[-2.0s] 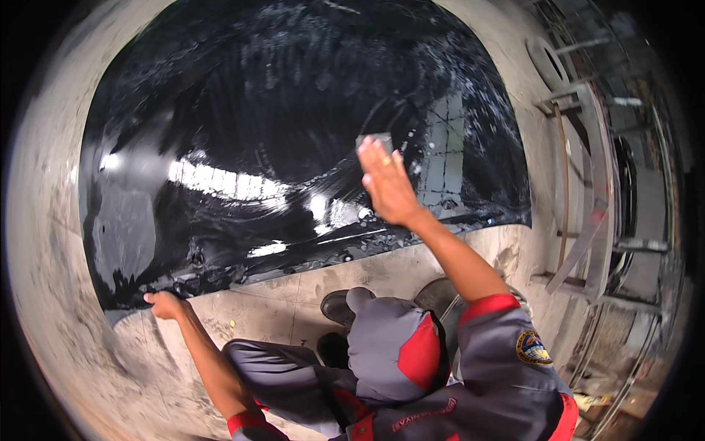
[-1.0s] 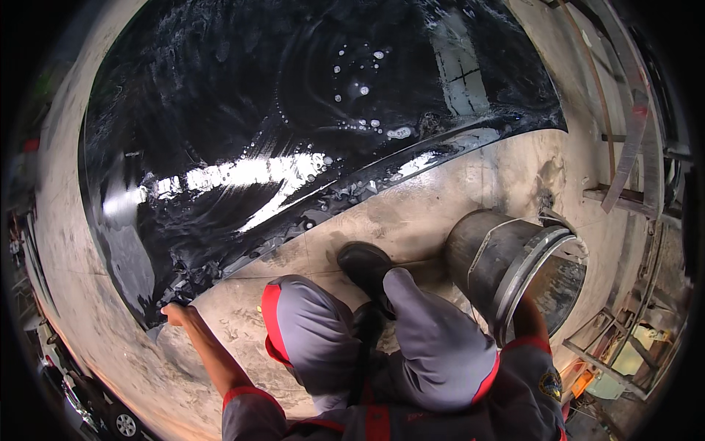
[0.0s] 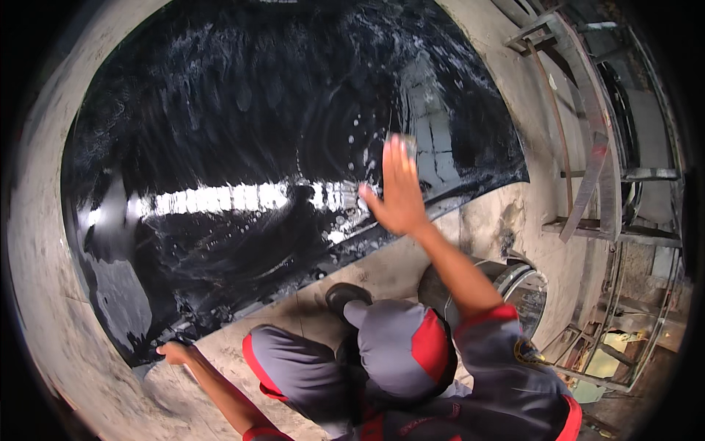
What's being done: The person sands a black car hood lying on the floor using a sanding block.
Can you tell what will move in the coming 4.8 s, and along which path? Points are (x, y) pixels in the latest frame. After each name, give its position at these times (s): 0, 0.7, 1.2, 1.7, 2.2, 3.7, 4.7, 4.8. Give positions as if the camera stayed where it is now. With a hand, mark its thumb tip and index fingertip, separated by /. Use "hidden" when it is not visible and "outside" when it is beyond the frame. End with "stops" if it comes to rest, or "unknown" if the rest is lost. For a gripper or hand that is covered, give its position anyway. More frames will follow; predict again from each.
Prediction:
grey sandpaper sanding block: (401, 150) (432, 116) (436, 98) (381, 189) (423, 130) (397, 119) (419, 194) (419, 193)
right hand: (367, 180)/(397, 139) (445, 108)/(436, 95) (435, 110)/(433, 94) (372, 207)/(380, 173) (393, 152)/(409, 128) (377, 149)/(384, 119) (409, 222)/(409, 192) (407, 224)/(407, 194)

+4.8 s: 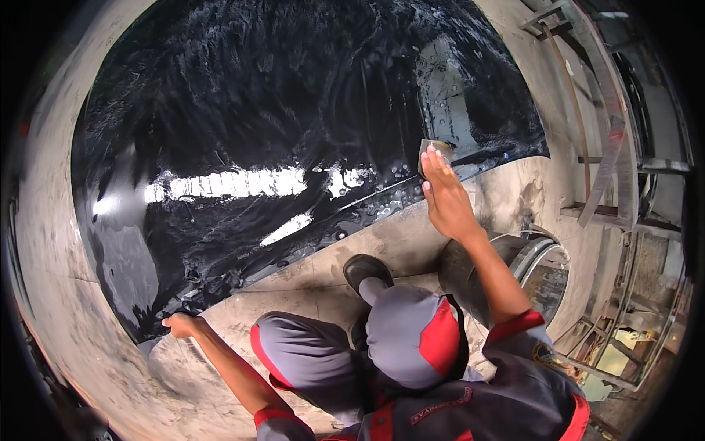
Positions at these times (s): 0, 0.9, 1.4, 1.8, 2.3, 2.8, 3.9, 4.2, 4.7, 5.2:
grey sandpaper sanding block: (435, 155) (422, 162) (329, 193) (355, 147) (274, 201) (255, 239) (238, 226) (358, 182) (393, 161) (413, 95)
right hand: (424, 187)/(423, 157) (412, 200)/(403, 172) (355, 230)/(337, 204) (366, 188)/(349, 161) (315, 226)/(284, 212) (295, 247)/(264, 246) (286, 244)/(249, 238) (375, 209)/(335, 199) (402, 203)/(386, 174) (401, 131)/(403, 101)

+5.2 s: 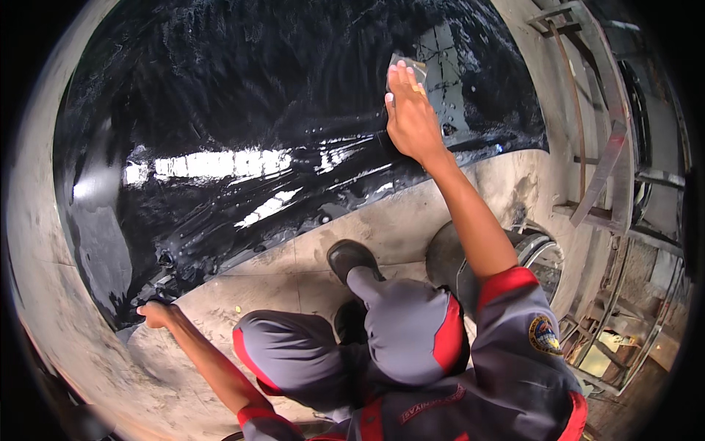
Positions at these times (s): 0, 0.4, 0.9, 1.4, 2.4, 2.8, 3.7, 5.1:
grey sandpaper sanding block: (407, 73) (423, 77) (411, 104) (437, 17) (359, 126) (198, 213) (275, 31) (146, 73)
left hand: (137, 307)/(153, 305) (137, 309)/(155, 309) (137, 316)/(155, 314) (143, 302)/(161, 301) (142, 312)/(158, 309) (145, 313)/(157, 306) (146, 309)/(161, 300) (154, 312)/(170, 309)
right hand: (390, 110)/(395, 78) (396, 98)/(412, 72) (391, 124)/(404, 94) (405, 46)/(410, 24) (367, 173)/(336, 142) (237, 239)/(202, 229) (279, 71)/(265, 48) (163, 98)/(148, 79)

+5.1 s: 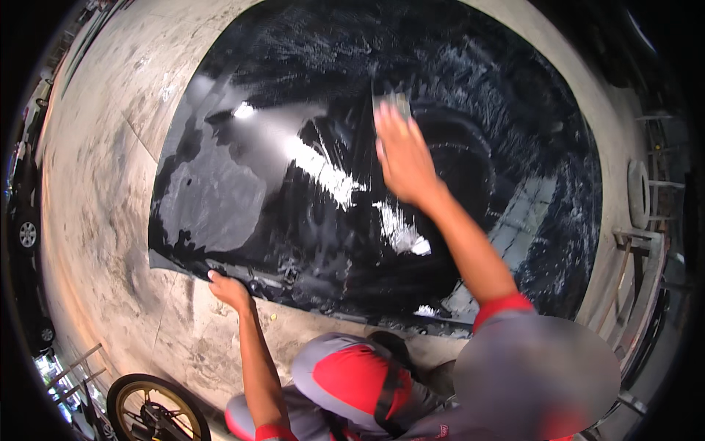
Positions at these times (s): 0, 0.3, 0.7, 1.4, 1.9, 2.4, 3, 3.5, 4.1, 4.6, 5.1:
grey sandpaper sanding block: (391, 109) (430, 68) (390, 226) (512, 389) (520, 398) (527, 405) (513, 329) (513, 334) (503, 322) (509, 329) (426, 311)
left hand: (212, 269)/(223, 274) (214, 267)/(226, 271) (213, 269)/(223, 273) (201, 258)/(211, 263) (185, 238)/(195, 246) (181, 221)/(187, 220) (157, 214)/(164, 226) (154, 216)/(161, 228) (150, 214)/(157, 223) (155, 213)/(162, 222) (159, 218)/(164, 227)
right hand: (388, 148)/(388, 117) (411, 102)/(412, 76) (384, 262)/(378, 231) (486, 402)/(502, 385) (464, 396)/(464, 390) (521, 408)/(537, 399) (484, 333)/(501, 322) (484, 338)/(500, 325) (477, 333)/(490, 319) (481, 333)/(495, 321) (423, 329)/(429, 315)

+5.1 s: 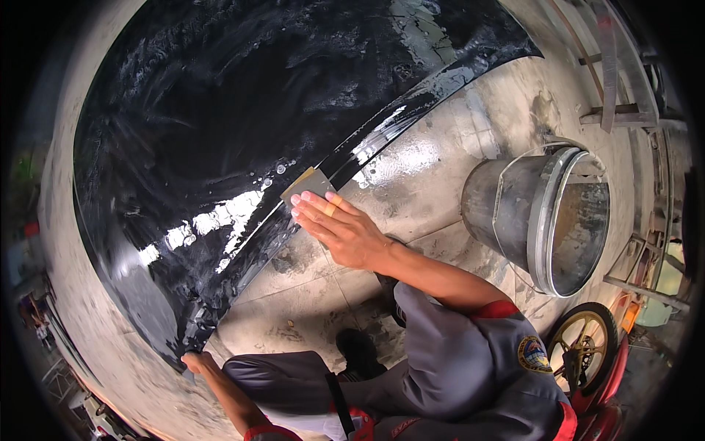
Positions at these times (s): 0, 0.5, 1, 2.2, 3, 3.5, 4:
grey sandpaper sanding block: (308, 193) (393, 110) (377, 130) (282, 221) (287, 207) (582, 175) hidden
left hand: (179, 354)/(191, 355) (177, 361)/(190, 362) (180, 361)/(191, 360) (182, 355)/(189, 353) (180, 351)/(191, 351) (177, 357)/(180, 348) (181, 352)/(178, 342)
right hand: (339, 207)/(313, 192) (371, 169)/(351, 148) (361, 178)/(346, 154) (319, 229)/(290, 218) (321, 226)/(288, 218) (584, 188)/(583, 174) (552, 183)/(545, 178)

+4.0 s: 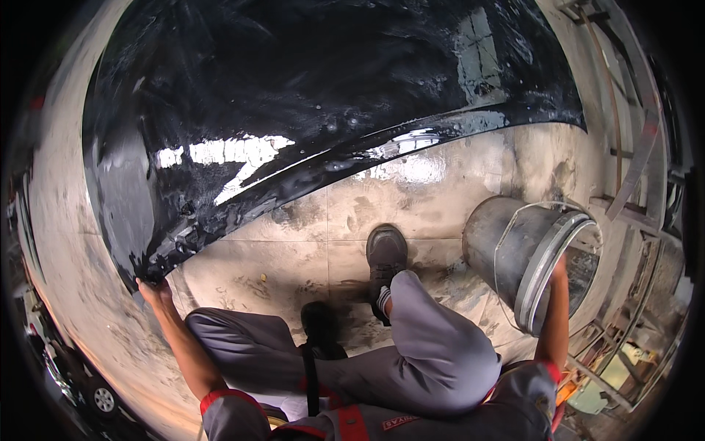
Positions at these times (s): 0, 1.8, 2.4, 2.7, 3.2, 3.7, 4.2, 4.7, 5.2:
grey sandpaper sanding block: hidden (252, 188) (395, 134) (312, 165) (376, 115) (334, 122) (253, 158) (231, 167) (301, 135)
left hand: (139, 268)/(139, 257) (153, 267)/(170, 270) (154, 268)/(166, 263) (153, 271)/(165, 267) (154, 273)/(161, 267) (155, 271)/(167, 266) (158, 271)/(169, 269) (154, 272)/(165, 270) (159, 276)/(168, 268)
right hand: (550, 241)/(545, 234) (307, 184)/(275, 202) (419, 152)/(381, 161) (366, 173)/(324, 184) (415, 147)/(373, 142) (362, 146)/(324, 151) (301, 179)/(254, 182) (291, 185)/(246, 188) (345, 167)/(307, 150)

